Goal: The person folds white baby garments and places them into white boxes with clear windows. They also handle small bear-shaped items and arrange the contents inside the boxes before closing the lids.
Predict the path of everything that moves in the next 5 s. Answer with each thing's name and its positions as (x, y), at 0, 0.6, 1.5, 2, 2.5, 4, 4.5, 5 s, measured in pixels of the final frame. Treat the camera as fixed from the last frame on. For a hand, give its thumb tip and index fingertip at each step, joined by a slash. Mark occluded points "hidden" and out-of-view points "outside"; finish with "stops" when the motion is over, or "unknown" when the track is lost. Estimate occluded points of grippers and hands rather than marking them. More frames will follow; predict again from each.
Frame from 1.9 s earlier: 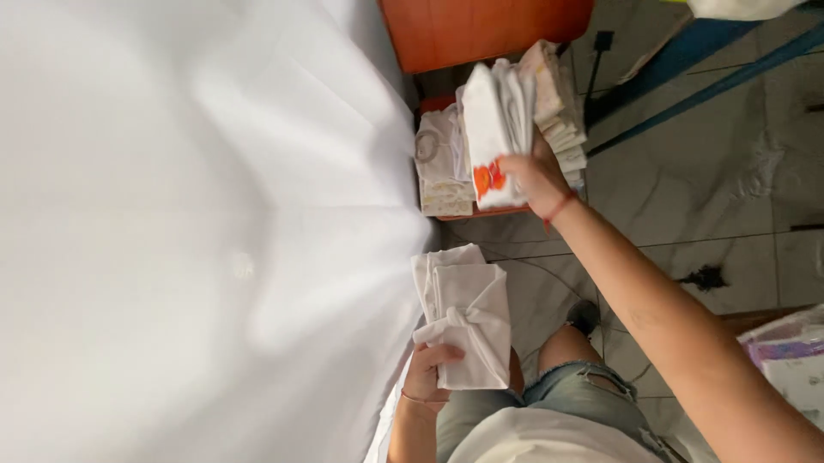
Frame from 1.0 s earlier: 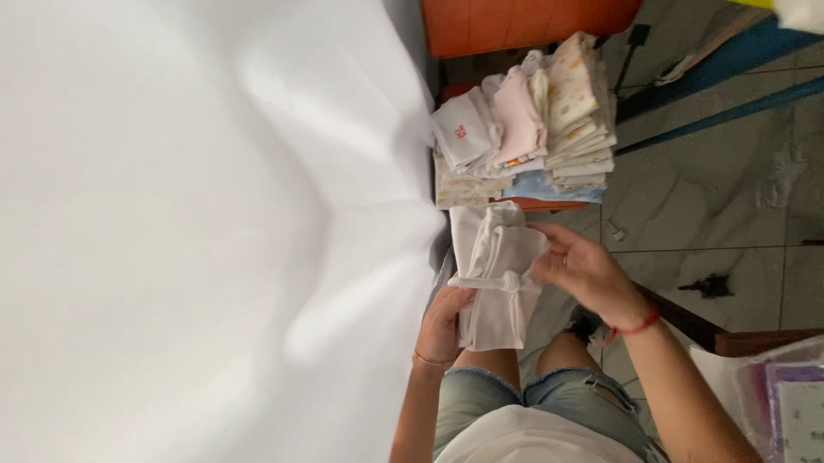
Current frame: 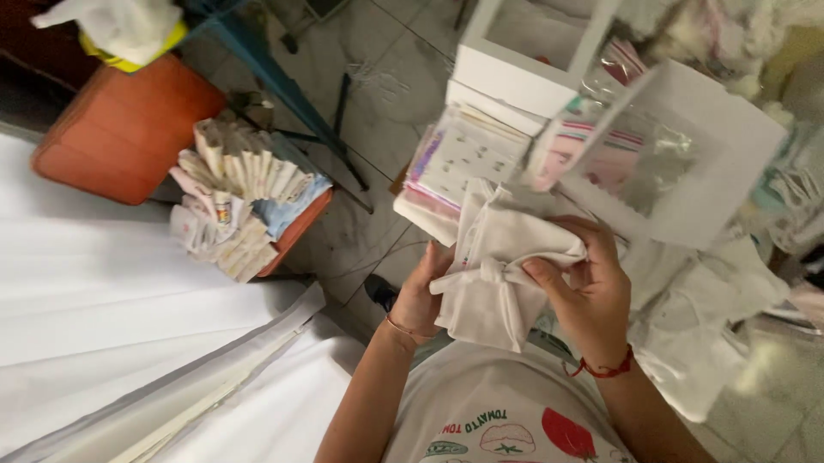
white knotted baby hat: (500, 280) (573, 337) (577, 346) (578, 340) (588, 331) (583, 322) (602, 285) (505, 252)
folded white bodysuit with bear print: (483, 212) (564, 278) (589, 271) (583, 266) (595, 258) (589, 253) (617, 227) (511, 187)
folded white baby pants: hidden (646, 270) (646, 270) (646, 270) (646, 270) (646, 270) (673, 263) (738, 291)
folded white garment with waistband: hidden outside (757, 268) (742, 256) (753, 261) (743, 271) stops
left hand: (432, 244)/(491, 240) (518, 301)/(541, 312) (559, 318)/(564, 285) (560, 320)/(558, 286) (573, 311)/(568, 276) (567, 302)/(561, 265) (613, 300)/(591, 245) (503, 246)/(497, 213)
right hand: (530, 265)/(553, 225) (614, 329)/(648, 285) (782, 287)/(791, 302) (734, 248)/(751, 244) (749, 273)/(760, 264) (719, 270)/(726, 275) (648, 272)/(648, 297) (725, 330)/(805, 306)

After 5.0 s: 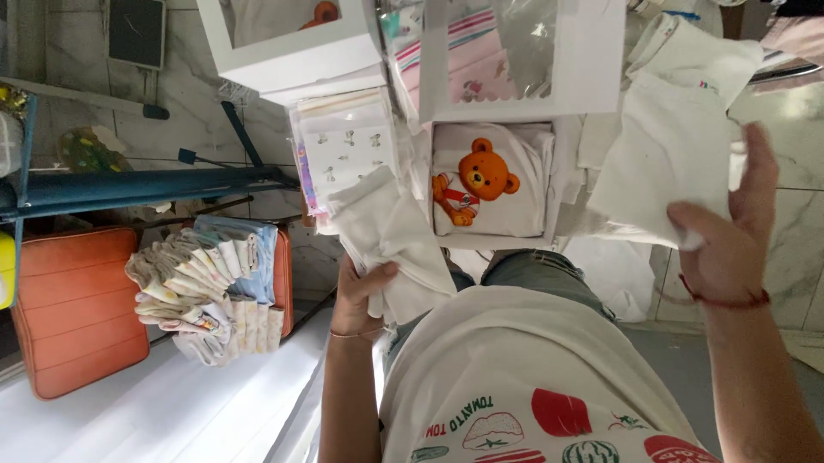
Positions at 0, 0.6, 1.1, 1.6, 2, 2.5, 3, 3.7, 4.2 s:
white knotted baby hat: (409, 264) (372, 264) (457, 234) (686, 237) (650, 231) (526, 219) (530, 252) (664, 282) (707, 136)
folded white bodysuit with bear print: (364, 208) (352, 213) (433, 176) (519, 190) (532, 182) (540, 169) stops
folded white baby pants: (659, 161) (460, 187) (482, 167) stops
left hand: (400, 265)/(382, 225) (332, 243)/(356, 225) (415, 205)/(437, 196) (519, 189)/(497, 171) (531, 212)/(506, 151) (496, 205)/(502, 188) (471, 216)/(488, 214) (550, 239)/(533, 214) (538, 195)/(505, 180)
right hand: (668, 208)/(746, 129) (472, 206)/(475, 180) (471, 226)/(497, 205) (716, 245)/(718, 223) (670, 214)/(680, 216) (559, 210)/(569, 169) (561, 231)/(557, 209) (708, 271)/(697, 259) (672, 158)/(666, 132)

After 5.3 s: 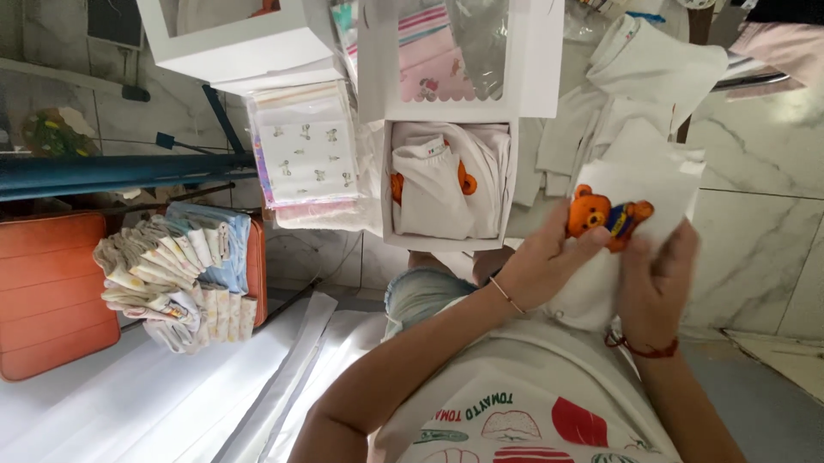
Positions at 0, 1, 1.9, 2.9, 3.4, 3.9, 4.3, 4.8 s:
white knotted baby hat: (637, 136) (640, 180) (570, 181) (543, 157) stops
folded white bodysuit with bear print: (627, 225) (758, 258) (649, 143) (633, 153) (616, 165) (620, 157) (626, 174) (647, 175)
folded white shirt with bear print: (615, 129) (615, 129) (615, 129) (615, 129) (615, 129) (601, 116) (628, 129) (673, 116)
left hand: (603, 236)/(582, 238) (628, 195)/(606, 166) (549, 247)/(536, 215) (652, 166)/(609, 123) (596, 163)/(586, 133) (612, 150)/(578, 128) (613, 173)/(595, 141) (628, 223)/(643, 189)
right hand: (642, 238)/(659, 209) (799, 251)/(784, 227) (594, 157)/(586, 154) (629, 200)/(624, 180) (631, 194)/(648, 170) (613, 188)/(612, 169) (711, 170)/(659, 163) (660, 171)/(652, 172)

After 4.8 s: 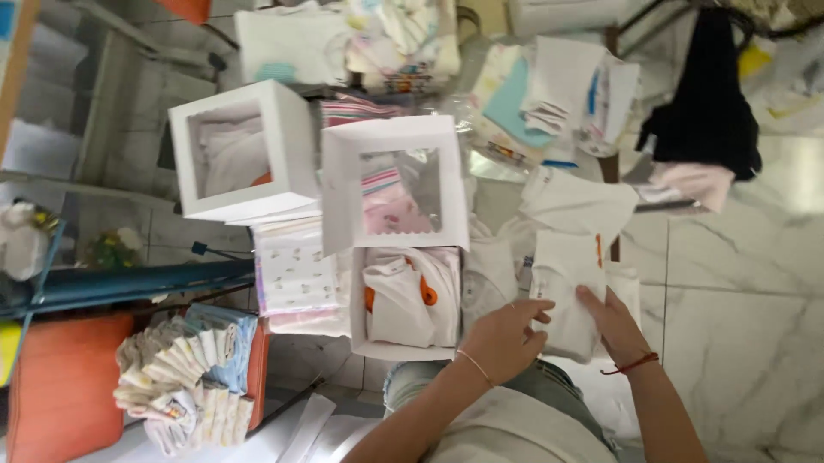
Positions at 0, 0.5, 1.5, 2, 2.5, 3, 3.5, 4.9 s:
folded white bodysuit with bear print: (568, 289) (548, 280) (527, 300) stops
left hand: (543, 336)/(555, 305) (490, 347)/(503, 318) (430, 374)/(438, 341) (433, 370)/(439, 336) (432, 362)/(444, 329) (433, 363)/(444, 332) (436, 361)/(447, 329) (421, 334)/(410, 284)
right hand: (578, 287)/(580, 284) (531, 277)/(551, 244) (521, 281)/(538, 253) (523, 282)/(537, 256) (522, 280)/(541, 254) (521, 284)/(538, 260) (522, 285)/(540, 257) (527, 277)/(538, 251)

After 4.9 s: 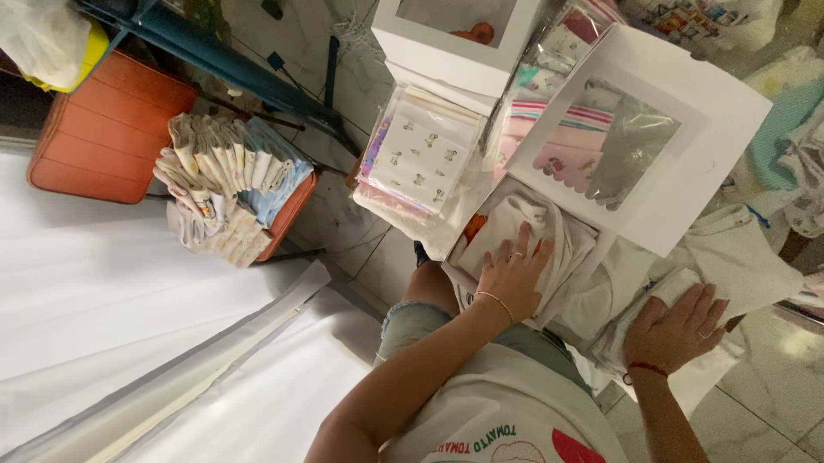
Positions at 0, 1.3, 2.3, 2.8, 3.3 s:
white window box with bear garment: (457, 26) outside (411, 154) (410, 145) (400, 98)
left hand: (532, 291)/(551, 239) outside (332, 132)/(358, 131) (326, 153)/(341, 145) (300, 109)/(297, 79)
right hand: (667, 300)/(701, 285) (471, 52)/(498, 51) (443, 185)/(450, 169) (473, 184)/(461, 175) (490, 160)/(494, 131)

